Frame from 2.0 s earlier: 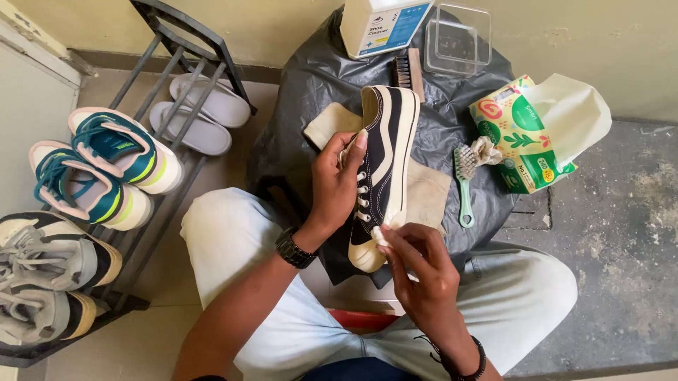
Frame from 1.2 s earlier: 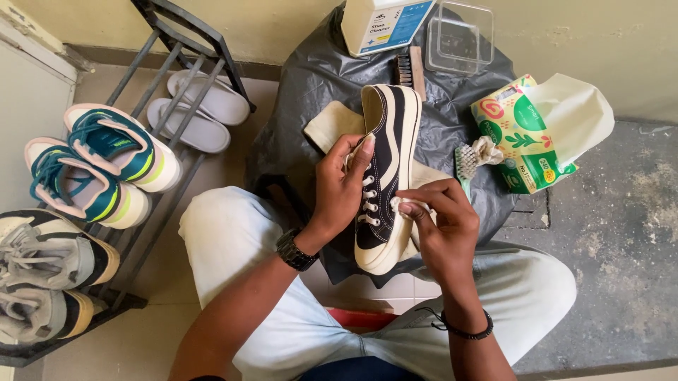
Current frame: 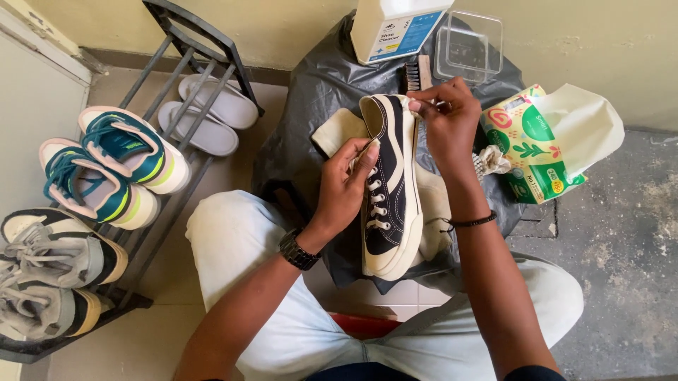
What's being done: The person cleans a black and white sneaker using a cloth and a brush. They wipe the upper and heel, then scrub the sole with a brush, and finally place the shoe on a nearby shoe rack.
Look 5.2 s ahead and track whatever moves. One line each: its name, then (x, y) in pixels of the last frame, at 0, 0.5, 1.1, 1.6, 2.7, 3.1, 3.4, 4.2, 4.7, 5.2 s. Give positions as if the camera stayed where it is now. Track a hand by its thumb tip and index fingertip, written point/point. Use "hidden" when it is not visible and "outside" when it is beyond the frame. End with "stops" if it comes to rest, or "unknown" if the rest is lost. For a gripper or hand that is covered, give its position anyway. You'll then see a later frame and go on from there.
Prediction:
black and white canvas sneaker: (394, 183) (398, 186) (415, 199) (421, 206) (432, 218) (432, 219) (424, 217) (410, 201) (410, 201) (400, 196)
crumpled white tissue: (408, 104) (470, 147) (450, 205) (473, 173) (544, 183) (537, 186) (508, 185) (390, 260) (407, 237) (367, 278)
left hand: (376, 148)/(384, 150) (381, 148)/(389, 153) (396, 171)/(403, 171) (404, 192)/(414, 191) (406, 197)/(419, 193) (407, 201)/(419, 196) (404, 196)/(412, 198) (388, 173)/(392, 177) (392, 175)/(396, 181) (384, 170)/(391, 175)
right hand: (408, 100)/(413, 90) (477, 146)/(477, 122) (448, 209)/(456, 201) (488, 178)/(463, 166) (549, 187)/(563, 181) (531, 187)/(546, 182) (508, 189)/(507, 176) (398, 271)/(387, 260) (409, 241)/(402, 233) (372, 292)/(363, 281)

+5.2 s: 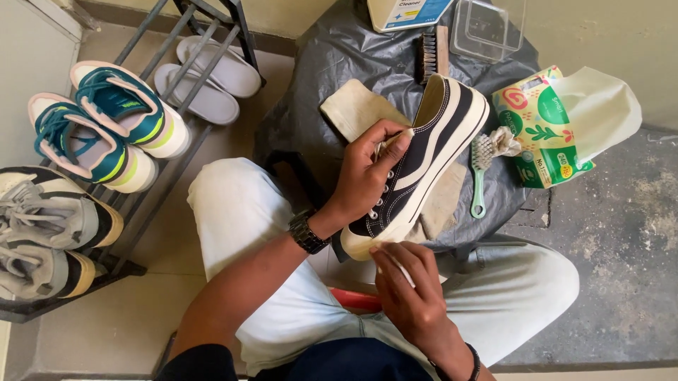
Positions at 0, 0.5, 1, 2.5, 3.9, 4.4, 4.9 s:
crumpled white tissue: (379, 250) (385, 260) (403, 264) (464, 227) (425, 211) (466, 151) (440, 178)
right hand: (383, 263)/(375, 252) (387, 260)/(386, 247) (401, 260)/(401, 250) (459, 226)/(466, 218) (422, 210)/(425, 206) (467, 141)/(461, 136) (440, 173)/(431, 167)

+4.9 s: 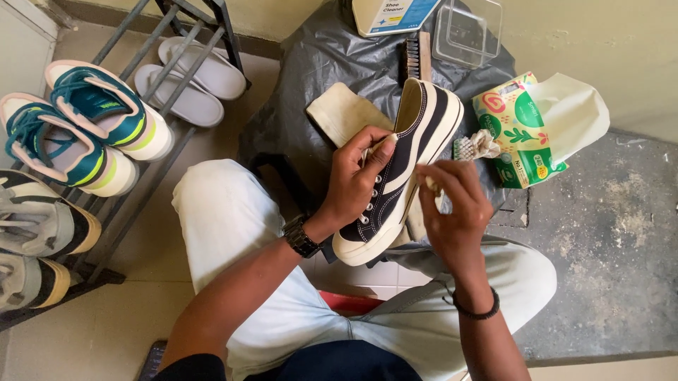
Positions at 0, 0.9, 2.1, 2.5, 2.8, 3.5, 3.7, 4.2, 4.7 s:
black and white canvas sneaker: (403, 169) (426, 190) (556, 285) (523, 292) (538, 276) (523, 249) (505, 242) (492, 235) (479, 231)
crumpled white tissue: (426, 178) (513, 109) (627, 293) (598, 312) (608, 310) (594, 313) (591, 307) (538, 302) (530, 293)
left hand: (389, 142)/(397, 144) (409, 165)/(417, 165) (514, 318)/(536, 278) (514, 354)/(538, 297) (528, 333)/(573, 280) (545, 314)/(531, 249) (534, 309)/(511, 245) (524, 288)/(493, 249) (518, 284)/(484, 248)
right hand: (426, 173)/(417, 167) (516, 103)/(515, 97) (632, 287)/(628, 277) (602, 309)/(593, 288) (616, 302)/(622, 317) (587, 311)/(607, 307) (591, 312)/(610, 303) (532, 284)/(547, 281) (519, 280)/(532, 282)

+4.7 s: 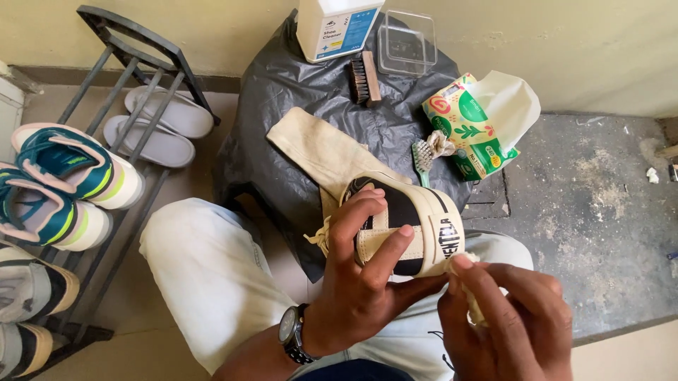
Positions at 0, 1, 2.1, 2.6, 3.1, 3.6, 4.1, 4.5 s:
left hand: (451, 265)/(403, 237) (447, 260)/(396, 232) (448, 271)/(410, 244) (449, 274)/(411, 245) (448, 274)/(411, 246) (454, 277)/(414, 248) (448, 280)/(414, 248) (456, 277)/(410, 245)
right hand: (458, 263)/(464, 262) (477, 279)/(479, 285) (461, 269)/(460, 271) (463, 280)/(461, 291) (458, 271)/(459, 283) (465, 274)/(469, 295) (458, 276)/(467, 293) (453, 280)/(460, 292)

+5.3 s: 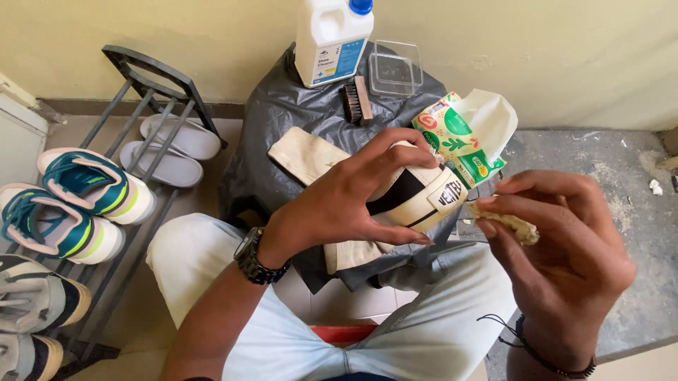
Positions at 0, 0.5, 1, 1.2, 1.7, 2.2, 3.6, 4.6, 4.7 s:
black and white canvas sneaker: (413, 193) (411, 192) (410, 196) (411, 197) (411, 195) (408, 197) (401, 190) (395, 196) (396, 202)
crumpled white tissue: (502, 221) (453, 199) (451, 204) (446, 209) (449, 200) (441, 195) (417, 227) (398, 239) (420, 246)
left hand: (424, 244)/(436, 166) (425, 243)/(433, 168) (429, 244)/(432, 175) (429, 244)/(433, 174) (428, 245)/(430, 173) (430, 242)/(431, 174) (422, 233)/(418, 165) (411, 239)/(413, 169) (409, 248)/(419, 178)
right hand: (480, 215)/(492, 198) (459, 203)/(456, 198) (457, 206)/(466, 213) (447, 214)/(459, 217) (456, 209)/(464, 208) (454, 217)/(448, 198) (426, 237)/(431, 232) (408, 260)/(407, 243) (425, 252)/(428, 244)

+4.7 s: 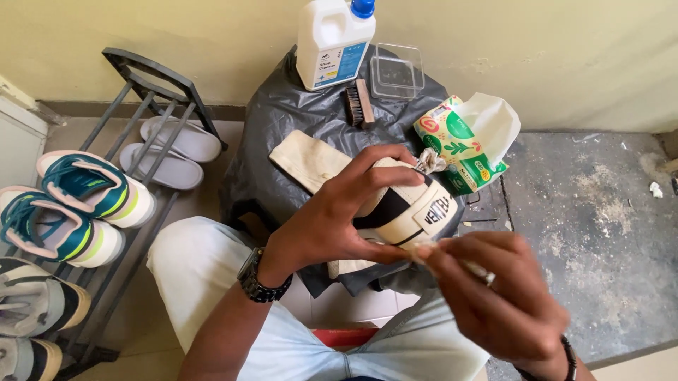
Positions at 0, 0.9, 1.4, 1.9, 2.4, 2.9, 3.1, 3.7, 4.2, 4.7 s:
black and white canvas sneaker: (398, 206) (391, 204) (376, 208) (370, 190) (368, 187) (364, 182) (361, 181) (365, 176) (357, 174) (358, 172)
crumpled white tissue: (423, 252) (426, 233) (468, 195) (462, 217) (427, 202) (425, 215) (428, 219) (420, 210) (372, 200) (380, 225)
left hand: (412, 253)/(421, 183) (403, 257)/(409, 180) (392, 266)/(390, 175) (343, 233)/(376, 177) (325, 190)/(361, 166) (330, 197)/(357, 157) (330, 188)/(351, 155) (338, 183)/(355, 152) (337, 184)/(356, 155) (334, 178)/(350, 150)
right hand: (428, 258)/(431, 250) (437, 231)/(433, 228) (469, 195)/(470, 188) (469, 219)/(457, 208) (436, 203)/(432, 194) (433, 208)/(427, 196) (419, 239)/(435, 195) (418, 215)/(420, 200) (389, 209)/(381, 204) (381, 233)/(385, 232)

